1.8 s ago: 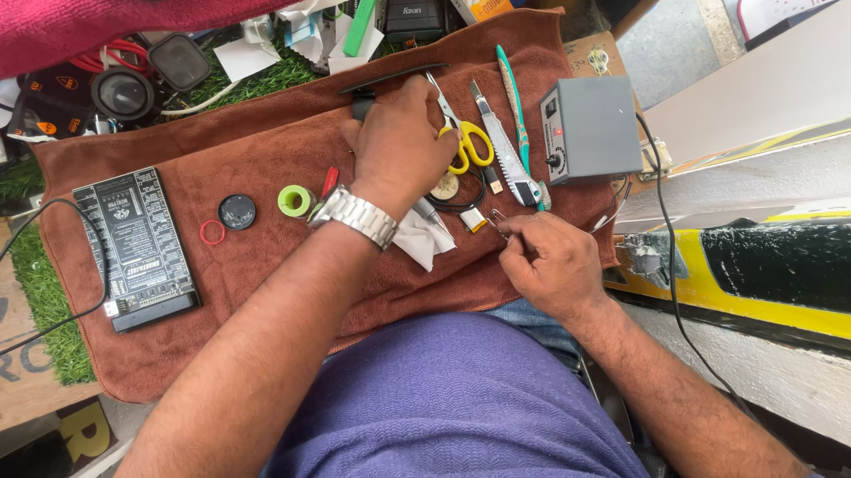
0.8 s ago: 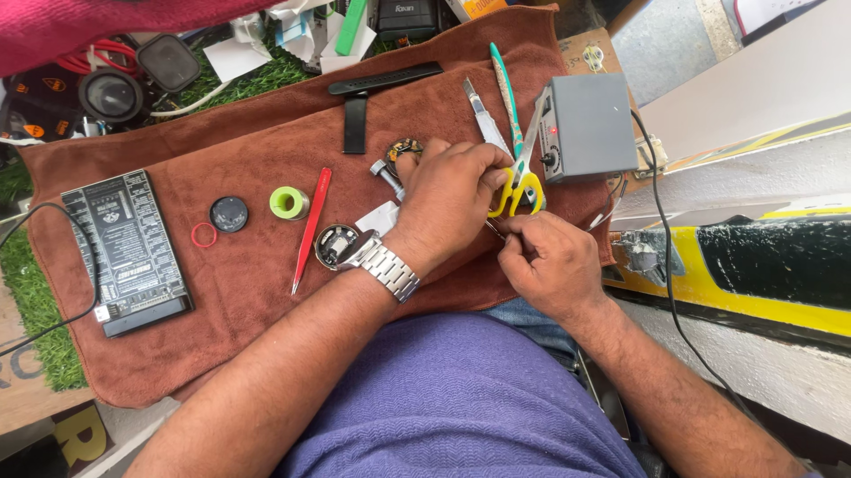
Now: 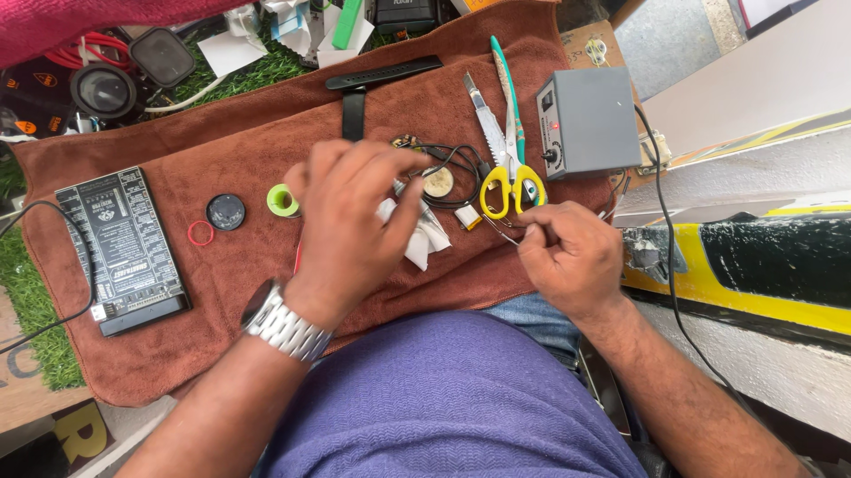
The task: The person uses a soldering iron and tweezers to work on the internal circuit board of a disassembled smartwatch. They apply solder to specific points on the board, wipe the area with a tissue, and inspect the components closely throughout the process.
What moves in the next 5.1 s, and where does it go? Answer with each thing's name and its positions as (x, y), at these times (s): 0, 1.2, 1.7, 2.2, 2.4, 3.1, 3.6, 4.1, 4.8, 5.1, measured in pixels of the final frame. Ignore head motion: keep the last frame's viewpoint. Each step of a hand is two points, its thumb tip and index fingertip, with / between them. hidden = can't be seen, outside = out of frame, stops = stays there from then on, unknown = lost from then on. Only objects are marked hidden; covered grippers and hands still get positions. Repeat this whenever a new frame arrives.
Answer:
opened round gold smartwatch body: (333, 243) (333, 243) (350, 282) (346, 276) (393, 274) (436, 364) (449, 361) (468, 337) (451, 292) (462, 295)
thin silver solder wire: (505, 235) (562, 254) stops
left hand: (418, 188)/(421, 169) (277, 296)/(255, 251) (281, 304)/(279, 261) (281, 333)/(289, 247) (320, 373)/(303, 246) outside/(270, 445) outside/(303, 477) outside/(377, 438) outside/(340, 323) outside/(359, 311)
right hand: (533, 224)/(528, 215) (317, 297)/(309, 233) (341, 311)/(303, 274) (358, 330)/(350, 269) (420, 306)/(442, 255) outside outside/(506, 443) (462, 381)/(494, 346) (470, 351)/(507, 304) (469, 345)/(502, 297)

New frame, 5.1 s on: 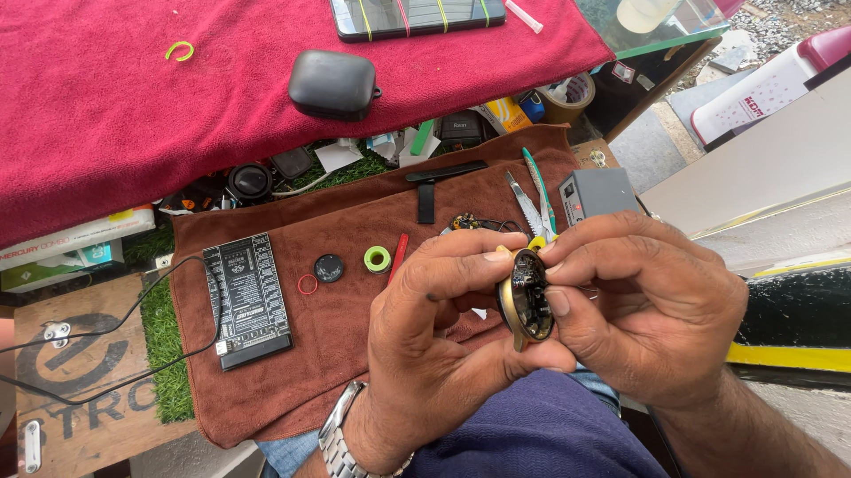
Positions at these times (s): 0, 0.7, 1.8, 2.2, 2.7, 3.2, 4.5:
left hand: (556, 369)/(501, 258) (553, 372)/(501, 259) (560, 377)/(505, 270) (557, 375)/(504, 275) (561, 368)/(505, 270) (561, 372)/(512, 279) (560, 373)/(517, 283)
right hand: (551, 292)/(566, 266) (547, 299)/(558, 273) (542, 303)/(556, 282) (541, 302)/(557, 281) (546, 306)/(557, 277) (546, 306)/(556, 283) (543, 308)/(557, 288)

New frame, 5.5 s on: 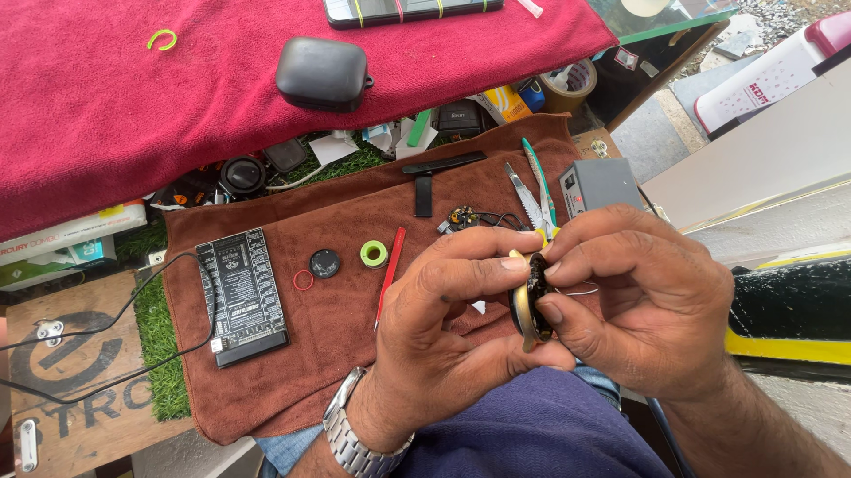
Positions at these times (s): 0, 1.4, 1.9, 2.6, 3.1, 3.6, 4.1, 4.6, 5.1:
opened round gold smartwatch body: (532, 299) (527, 296) (531, 292) (530, 288) (521, 267) (513, 261) (518, 263) stops
left hand: (559, 369)/(511, 275) (542, 367)/(505, 258) (541, 359)/(510, 270) (534, 350)/(504, 267) (522, 314)/(497, 243) (515, 299)/(506, 212) (519, 302)/(499, 210) (523, 303)/(505, 215) (525, 304)/(504, 215)
right hand: (547, 302)/(560, 270) (555, 305)/(572, 270) (545, 312)/(561, 285) (570, 302)/(586, 257) (558, 287)/(557, 229) (549, 267)/(539, 222) (557, 264)/(543, 223) (557, 267)/(551, 238) (555, 267)/(548, 232)

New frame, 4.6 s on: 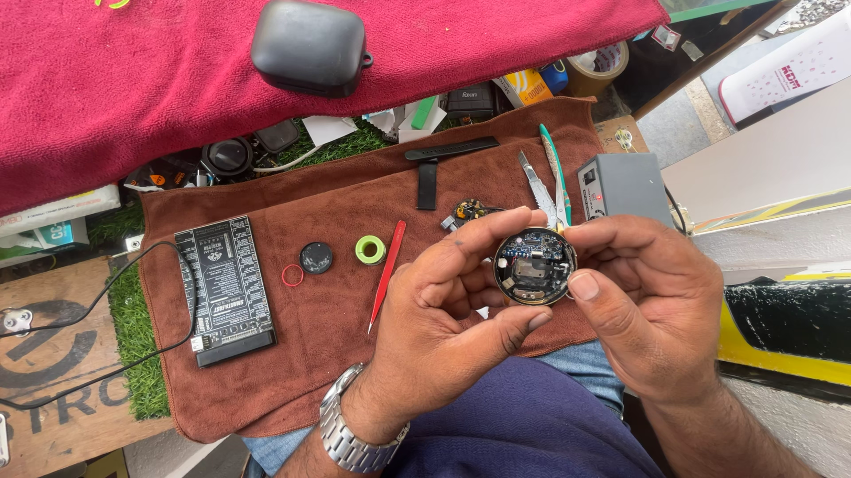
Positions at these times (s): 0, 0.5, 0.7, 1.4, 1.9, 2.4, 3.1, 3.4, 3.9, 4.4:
opened round gold smartwatch body: (535, 267) (535, 267) (494, 260) (389, 321) (370, 322) (378, 317) (366, 318) (377, 312) stops
small white wipe with zigzag edges: hidden hidden hidden hidden hidden hidden (394, 199) (391, 322) (411, 362) (346, 306)
left hand: (543, 320)/(529, 216) (545, 321)/(528, 215) (518, 301)/(495, 206) (396, 341)/(377, 291) (375, 340)/(352, 288) (384, 348)/(364, 279) (370, 327)/(342, 283) (400, 356)/(368, 293) (397, 358)/(396, 347) (341, 301)/(349, 295)
right hand: (583, 278)/(578, 243) (581, 278)/(574, 236) (556, 269)/(555, 229) (443, 306)/(438, 282) (415, 247)/(413, 232) (359, 140)/(371, 131) (406, 178)/(410, 169) (405, 309)/(404, 289) (415, 333)/(397, 308) outside

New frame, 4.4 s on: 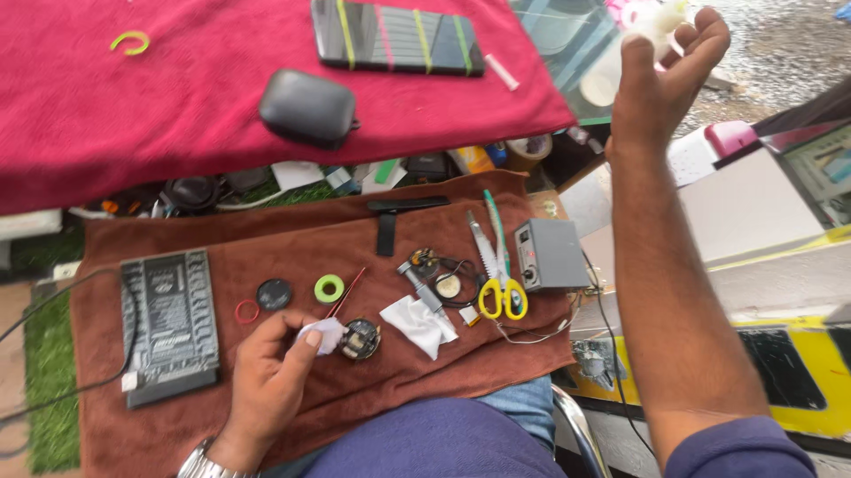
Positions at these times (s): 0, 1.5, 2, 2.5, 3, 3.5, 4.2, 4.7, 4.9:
small white wipe with zigzag edges: (323, 335) (342, 341) (344, 342) (334, 335) (329, 330) (338, 333) (349, 339) (349, 345) (349, 346)
translucent squeeze bottle with needle tip: (630, 56) (432, 295) (436, 295) (476, 241) hidden hidden hidden hidden hidden
left hand: (319, 329)/(326, 325) (335, 348)/(357, 335) (336, 347)/(359, 338) (324, 345)/(345, 328) (324, 340)/(339, 322) (323, 332)/(346, 325) (330, 336)/(351, 330) (337, 340)/(354, 334) (336, 341)/(350, 334)
right hand: (642, 50)/(689, 23) (452, 301)/(421, 280) (455, 297)/(424, 280) (462, 265)/(480, 221) (517, 181)/(536, 154) (377, 334)/(372, 298) (378, 344)/(369, 321) (371, 351)/(363, 330) (375, 349)/(372, 337)

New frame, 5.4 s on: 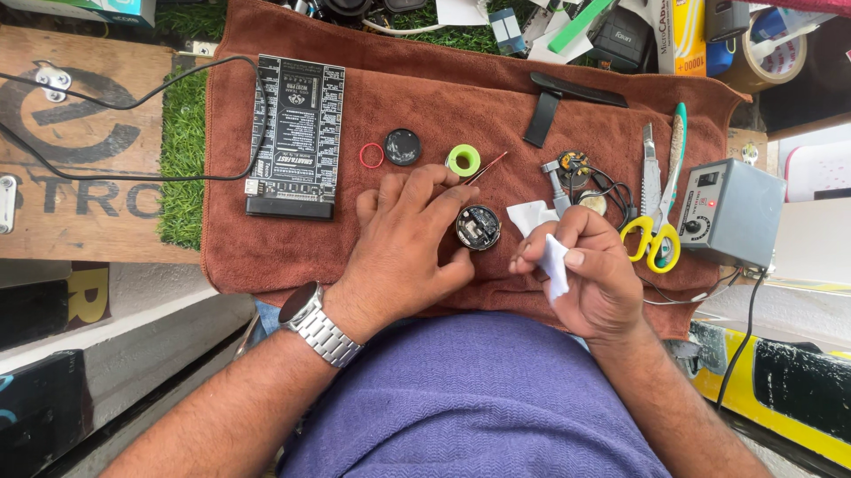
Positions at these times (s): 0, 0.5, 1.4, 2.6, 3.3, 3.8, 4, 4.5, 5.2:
small white wipe with zigzag edges: (555, 266) (512, 253) (510, 244) (494, 224) (475, 225) (520, 235) (519, 239) (525, 268) (527, 261)
left hand: (463, 258)/(471, 195) (479, 270)/(466, 206) (478, 262)/(478, 208) (474, 260)/(474, 212) (472, 260)/(476, 211) (474, 257)/(481, 204) (476, 264)/(479, 209) (476, 254)/(472, 198) (475, 252)/(471, 198)
right hand: (572, 256)/(566, 249) (513, 249)/(512, 237) (504, 242)/(506, 231) (494, 236)/(494, 225) (481, 246)/(474, 229) (521, 227)/(528, 221) (531, 238)/(537, 234) (537, 247)/(545, 240) (545, 235)/(542, 227)

